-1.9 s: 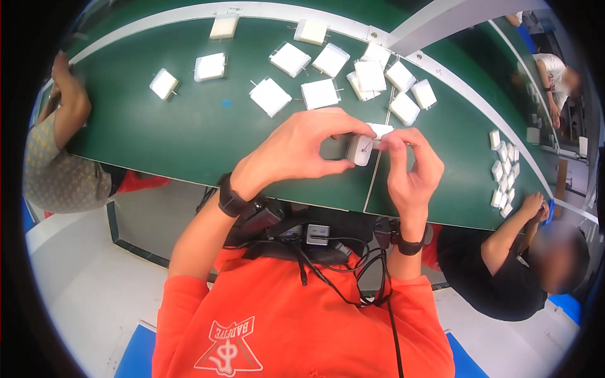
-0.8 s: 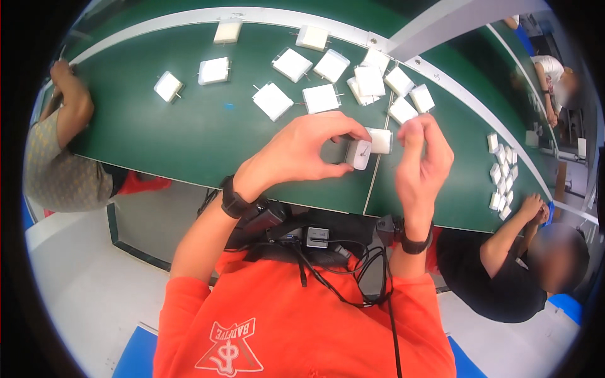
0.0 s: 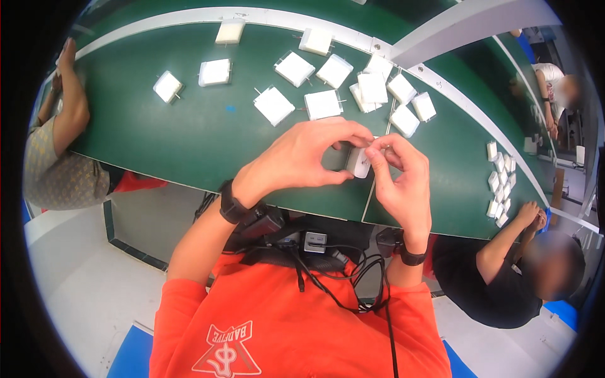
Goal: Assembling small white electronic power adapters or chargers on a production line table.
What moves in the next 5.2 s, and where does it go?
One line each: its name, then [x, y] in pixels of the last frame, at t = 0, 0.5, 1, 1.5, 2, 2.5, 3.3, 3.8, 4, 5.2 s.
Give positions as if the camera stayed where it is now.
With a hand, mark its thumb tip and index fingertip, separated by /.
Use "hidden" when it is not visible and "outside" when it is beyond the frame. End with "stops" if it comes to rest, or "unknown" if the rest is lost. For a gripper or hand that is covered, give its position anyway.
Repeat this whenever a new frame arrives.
thin metal pick tool: [382, 149] [383, 151] [383, 153] [380, 152] [378, 153] hidden hidden [384, 137] [391, 141] [399, 150]
right hand: [368, 149]/[373, 146] [397, 140]/[391, 143] [399, 149]/[390, 150] [390, 147]/[385, 147] [380, 148]/[381, 147] [379, 134]/[377, 140] [360, 160]/[366, 149] [370, 148]/[377, 138] [373, 153]/[381, 141] [403, 145]/[391, 146]

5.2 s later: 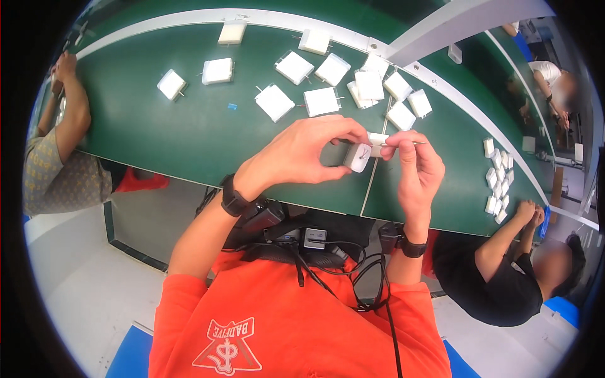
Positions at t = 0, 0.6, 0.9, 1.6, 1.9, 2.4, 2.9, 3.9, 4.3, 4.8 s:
white power adapter: [357, 157] [358, 157] [358, 158] [358, 159] [358, 158] [358, 158] [363, 168] hidden outside outside
thin metal pick tool: [397, 145] [393, 144] [393, 144] [393, 145] [391, 145] [387, 148] [380, 128] hidden hidden hidden
left hand: [346, 172]/[365, 141] [346, 170]/[363, 141] [346, 170]/[364, 142] [345, 170]/[363, 142] [344, 168]/[363, 142] [345, 170]/[363, 141] [344, 173]/[360, 142] [324, 16]/outside [321, 10]/outside [307, 10]/outside
right hand: [401, 139]/[389, 140] [395, 138]/[383, 141] [395, 139]/[382, 142] [395, 138]/[383, 141] [392, 138]/[382, 142] [381, 144]/[379, 144] [377, 120]/[371, 132] [396, 151]/[388, 157] [385, 148]/[379, 152] [384, 147]/[379, 152]

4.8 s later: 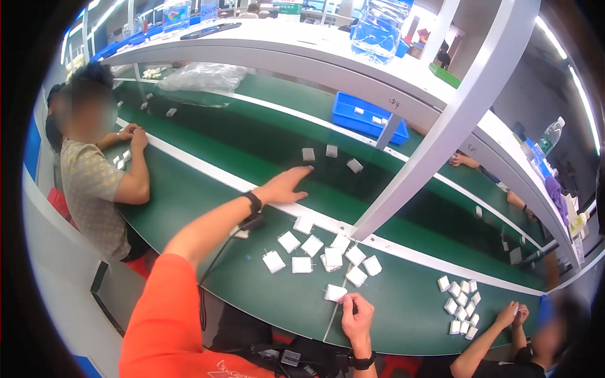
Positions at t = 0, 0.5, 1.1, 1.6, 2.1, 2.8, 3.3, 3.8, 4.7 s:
white power adapter: [308, 154] [308, 154] [308, 154] [324, 167] [315, 189] [311, 307] [313, 308] stops
left hand: [304, 194]/[311, 166] [290, 196]/[305, 180] [311, 169]/[330, 156] [312, 173]/[314, 163] [314, 185]/[310, 172] [303, 316]/[308, 298] [308, 318]/[313, 302] stops
right hand: [345, 296]/[342, 299] [355, 297]/[349, 301] [351, 295]/[345, 300] [347, 294]/[344, 297] [350, 291]/[343, 296] [352, 302]/[343, 303] [317, 315]/[323, 309] [320, 308]/[322, 306] [324, 314]/[327, 309]

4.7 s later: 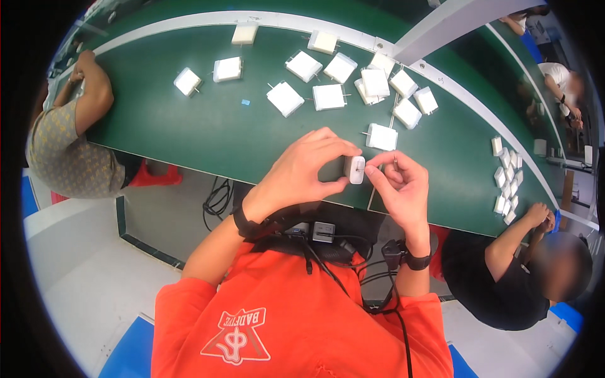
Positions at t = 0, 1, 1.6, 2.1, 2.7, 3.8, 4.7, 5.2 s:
thin metal pick tool: [386, 168] [384, 160] [394, 151] [391, 157] [379, 163] [375, 160] [400, 146] [376, 165]
right hand: [366, 171]/[370, 164] [356, 165]/[370, 156] [395, 149]/[382, 149] [386, 157]/[378, 156] [377, 161]/[379, 156] [377, 160]/[376, 157] [399, 135]/[390, 140] [367, 170]/[362, 161]

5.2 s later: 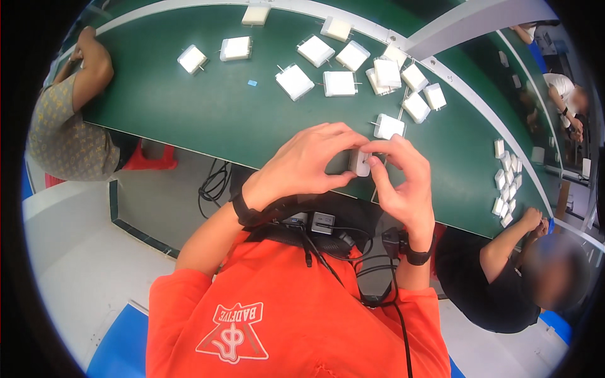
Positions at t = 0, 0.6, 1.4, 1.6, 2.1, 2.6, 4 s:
right hand: [375, 160]/[370, 151] [375, 160]/[375, 151] [373, 154]/[382, 151] [368, 153]/[379, 151] [378, 159]/[379, 155] [371, 165]/[372, 158] [378, 155]/[386, 160]

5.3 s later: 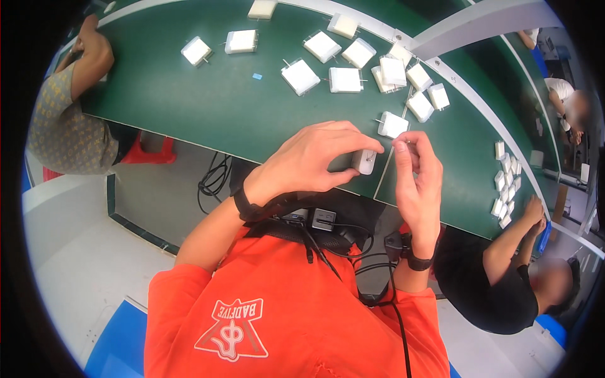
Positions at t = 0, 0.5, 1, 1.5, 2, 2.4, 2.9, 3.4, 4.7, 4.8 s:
thin metal pick tool: [404, 144] [398, 152] [388, 150] [387, 150] [385, 151] [384, 138] [388, 139] [391, 140] [386, 149] [386, 149]
right hand: [397, 144]/[398, 145] [403, 146]/[394, 144] [391, 147]/[388, 145] [389, 148]/[388, 143] [388, 148]/[388, 145] [380, 127]/[378, 140] [399, 148]/[396, 153] [372, 153]/[383, 146] [393, 145]/[386, 147] [393, 145]/[386, 147]

